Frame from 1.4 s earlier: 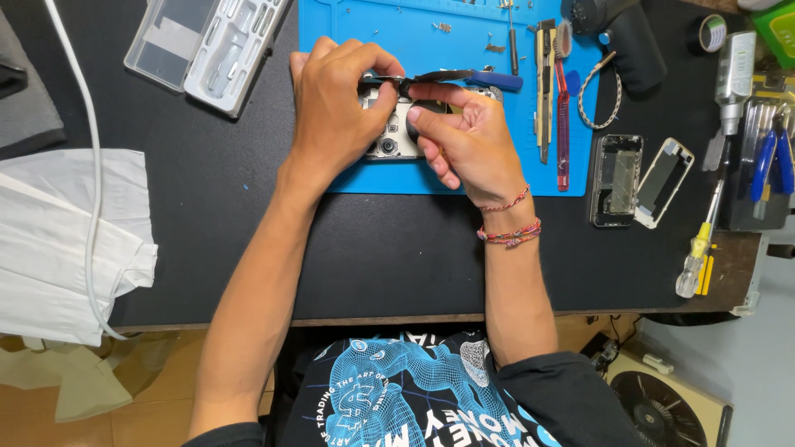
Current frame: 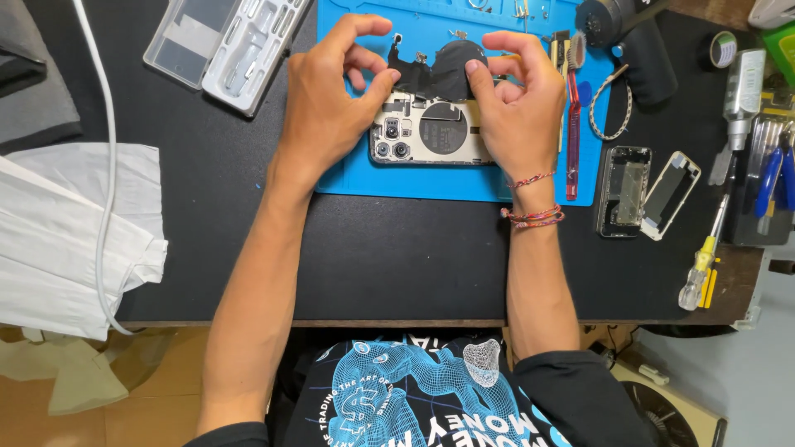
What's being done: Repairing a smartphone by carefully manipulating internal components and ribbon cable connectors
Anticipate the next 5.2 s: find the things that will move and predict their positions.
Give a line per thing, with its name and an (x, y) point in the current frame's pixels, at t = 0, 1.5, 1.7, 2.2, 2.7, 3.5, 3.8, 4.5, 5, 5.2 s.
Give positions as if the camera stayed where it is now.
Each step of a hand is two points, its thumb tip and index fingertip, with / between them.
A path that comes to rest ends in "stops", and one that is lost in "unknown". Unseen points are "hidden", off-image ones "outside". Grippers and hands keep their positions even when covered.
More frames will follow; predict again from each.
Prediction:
black wireless charging coil sheet with flex cable: (439, 72) (424, 35) stops
left hand: (395, 73)/(388, 34) (381, 21)/(385, 34) (382, 15)/(381, 42) (378, 20)/(388, 44) (378, 25)/(381, 38) (379, 32)/(379, 39) (376, 30)/(378, 38) (374, 37)/(371, 45) (372, 35)/(376, 51) (375, 39)/(381, 55)
right hand: (476, 62)/(483, 50) (397, 30)/(403, 21) (397, 29)/(405, 23) (394, 37)/(402, 25) (393, 40)/(401, 28) (391, 42)/(394, 30) (390, 40)/(396, 33) (388, 44)/(396, 36) stops

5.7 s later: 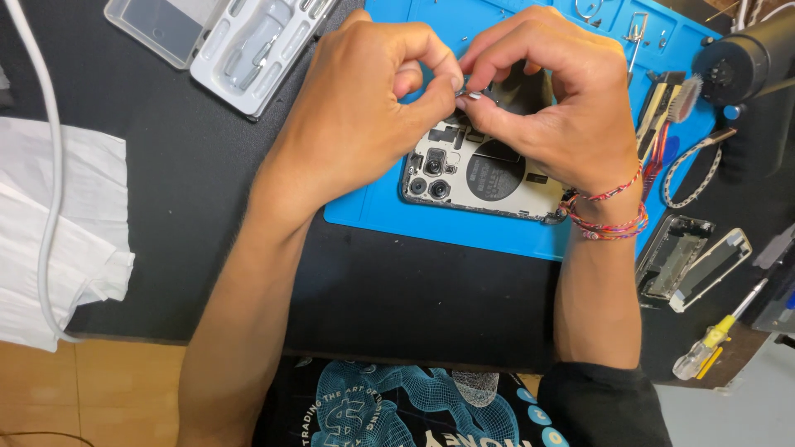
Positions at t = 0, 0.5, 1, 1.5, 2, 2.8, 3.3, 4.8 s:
black wireless charging coil sheet with flex cable: (511, 94) (511, 97) (511, 96) (510, 98) (506, 100) (501, 101) (500, 100) (492, 108)
open plastic screwdriver kit case: (224, 37) (224, 37) (224, 37) (205, 38) (203, 56) stops
left hand: (451, 70)/(446, 102) (448, 86)/(442, 105) (445, 80)/(437, 98) (447, 86)/(440, 104) (444, 89)/(437, 110) (443, 87)/(439, 112) (436, 83)/(432, 104) (424, 84)/(420, 97)
right hand: (458, 88)/(475, 91) (462, 86)/(475, 89) (456, 84)/(469, 87) (449, 89)/(470, 92) (448, 87)/(466, 94) (442, 95)/(465, 98) (440, 91)/(464, 65) (452, 90)/(501, 45)

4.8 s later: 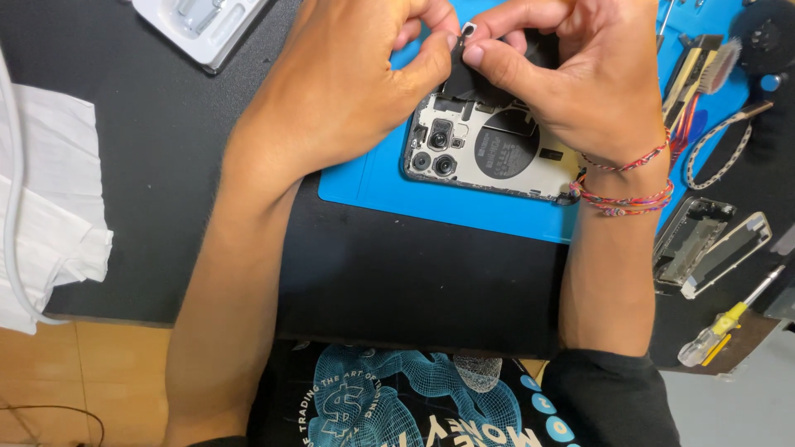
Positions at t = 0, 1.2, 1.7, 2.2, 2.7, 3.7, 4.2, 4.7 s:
black wireless charging coil sheet with flex cable: (512, 68) (520, 74) (521, 73) (530, 66) (529, 67) (531, 69) (528, 75) (518, 69)
left hand: (434, 38)/(430, 53) (447, 48)/(432, 68) (458, 52)/(451, 81) (463, 45)/(457, 91) (456, 51)/(459, 96) (468, 37)/(442, 80) (457, 41)/(444, 82) (456, 41)/(444, 77)
right hand: (465, 50)/outside (468, 47)/(496, 45) (473, 55)/(526, 3) (474, 64)/(524, 17) (471, 68)/(528, 9) (474, 52)/(486, 16) (490, 30)/(497, 64) (494, 24)/(476, 63)

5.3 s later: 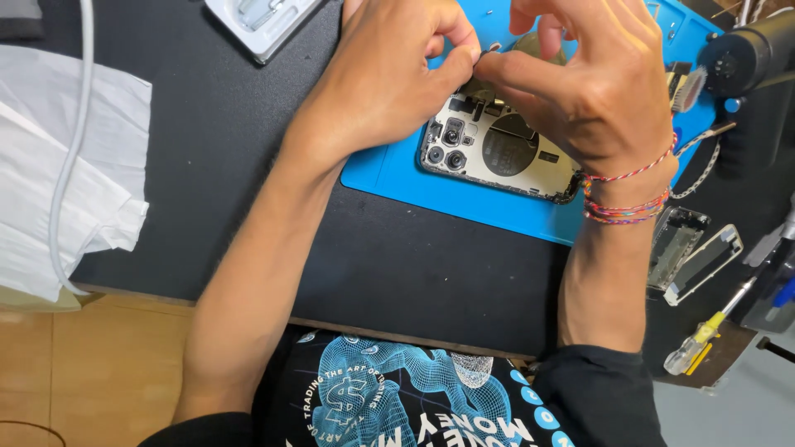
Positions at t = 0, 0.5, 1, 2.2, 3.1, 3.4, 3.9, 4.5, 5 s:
black wireless charging coil sheet with flex cable: (522, 67) (514, 68) (511, 72) (537, 65) (539, 69) (534, 68) stops
left hand: (468, 49)/(461, 73) (450, 56)/(448, 83) (454, 49)/(453, 78) (465, 50)/(459, 70) (473, 65)/(478, 86) (472, 64)/(473, 88) (471, 71)/(466, 87) stops
right hand: (497, 30)/(500, 76) (490, 41)/(493, 70) (479, 43)/(500, 59) (484, 51)/(501, 27) (490, 49)/(504, 65) (505, 37)/(502, 69) (503, 29)/(492, 63) (489, 48)/(519, 57) (478, 65)/(515, 49)

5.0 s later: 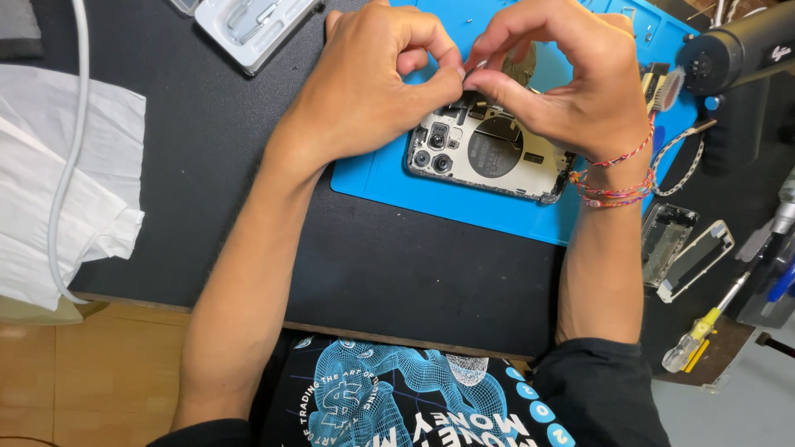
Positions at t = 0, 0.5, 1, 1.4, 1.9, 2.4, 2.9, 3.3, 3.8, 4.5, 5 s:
left hand: (452, 73)/(445, 92) (458, 73)/(450, 86) (453, 60)/(446, 80) (419, 30)/(372, 58) (417, 57)/(426, 64) (407, 31)/(390, 76) (434, 67)/(433, 79) (436, 70)/(434, 81) (437, 69)/(435, 85) (447, 72)/(441, 88) (452, 71)/(446, 83)
right hand: (455, 70)/(489, 54) (459, 72)/(484, 51) (457, 80)/(488, 37) (460, 78)/(487, 35) (457, 75)/(481, 35) (453, 81)/(476, 34) (452, 79)/(472, 36) (453, 75)/(473, 37) (452, 74)/(471, 45) (460, 76)/(483, 48) (458, 77)/(480, 35)

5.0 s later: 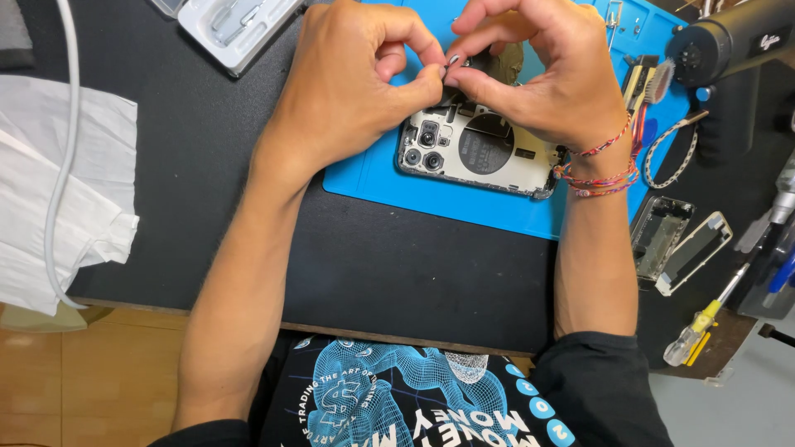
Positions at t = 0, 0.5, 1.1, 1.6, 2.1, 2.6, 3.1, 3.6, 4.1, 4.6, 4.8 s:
left hand: (436, 69)/(430, 81) (436, 67)/(437, 79) (438, 66)/(435, 83) (434, 71)/(436, 86) (443, 67)/(444, 88) (436, 72)/(444, 84) (442, 72)/(437, 92) (441, 80)/(436, 100) (443, 71)/(440, 96) (420, 66)/(422, 64) (422, 78)/(421, 93)
right hand: (442, 74)/(462, 31) (441, 76)/(466, 29) (442, 79)/(470, 28) (449, 76)/(477, 26) (453, 77)/(482, 33) (450, 79)/(482, 29) (449, 82)/(469, 43) (453, 73)/(468, 71) (460, 77)/(472, 87) (451, 64)/(467, 63) (453, 58)/(465, 61)

